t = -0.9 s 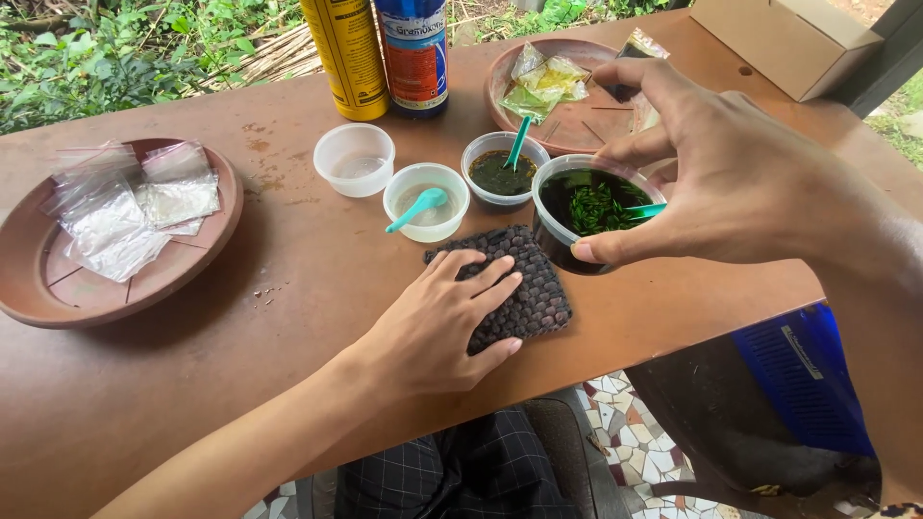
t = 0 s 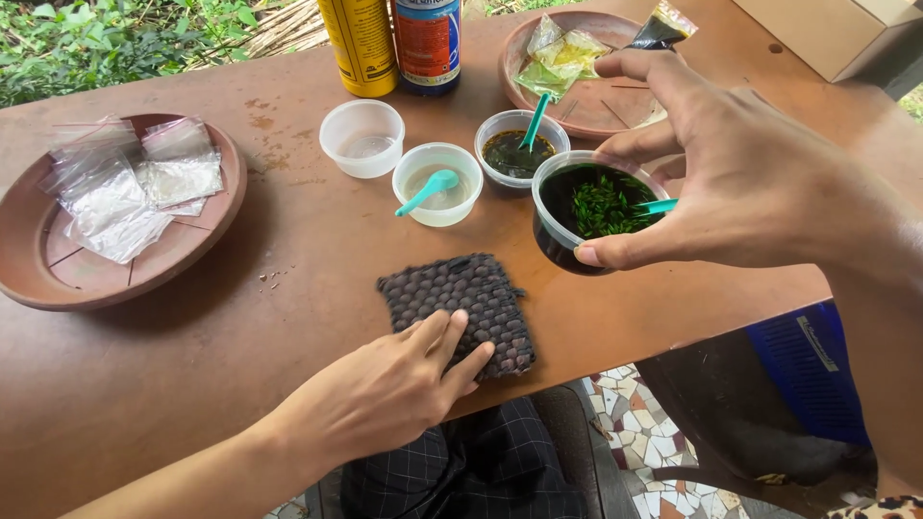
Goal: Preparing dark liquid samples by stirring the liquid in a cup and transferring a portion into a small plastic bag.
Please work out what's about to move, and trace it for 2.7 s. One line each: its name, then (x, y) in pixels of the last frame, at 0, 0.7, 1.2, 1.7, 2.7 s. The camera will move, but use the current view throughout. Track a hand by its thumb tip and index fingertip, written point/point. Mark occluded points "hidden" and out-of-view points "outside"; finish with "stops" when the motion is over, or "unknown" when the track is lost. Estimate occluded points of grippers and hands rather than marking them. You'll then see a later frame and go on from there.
dark woven cloth pad: (456, 314) (572, 263) (437, 322) (365, 352) (408, 322)
plastic cup of dark green liquid with teal spoon: (596, 211) (620, 203) (604, 218) (547, 258) (516, 280)
left hand: (463, 384)/(492, 342) (589, 310)/(581, 286) (461, 397)/(466, 341) (382, 428)/(392, 372) (428, 396)/(438, 343)
right hand: (591, 262)/(598, 70) (609, 257)/(630, 62) (591, 271)/(602, 79) (534, 314)/(535, 144) (505, 340)/(494, 176)

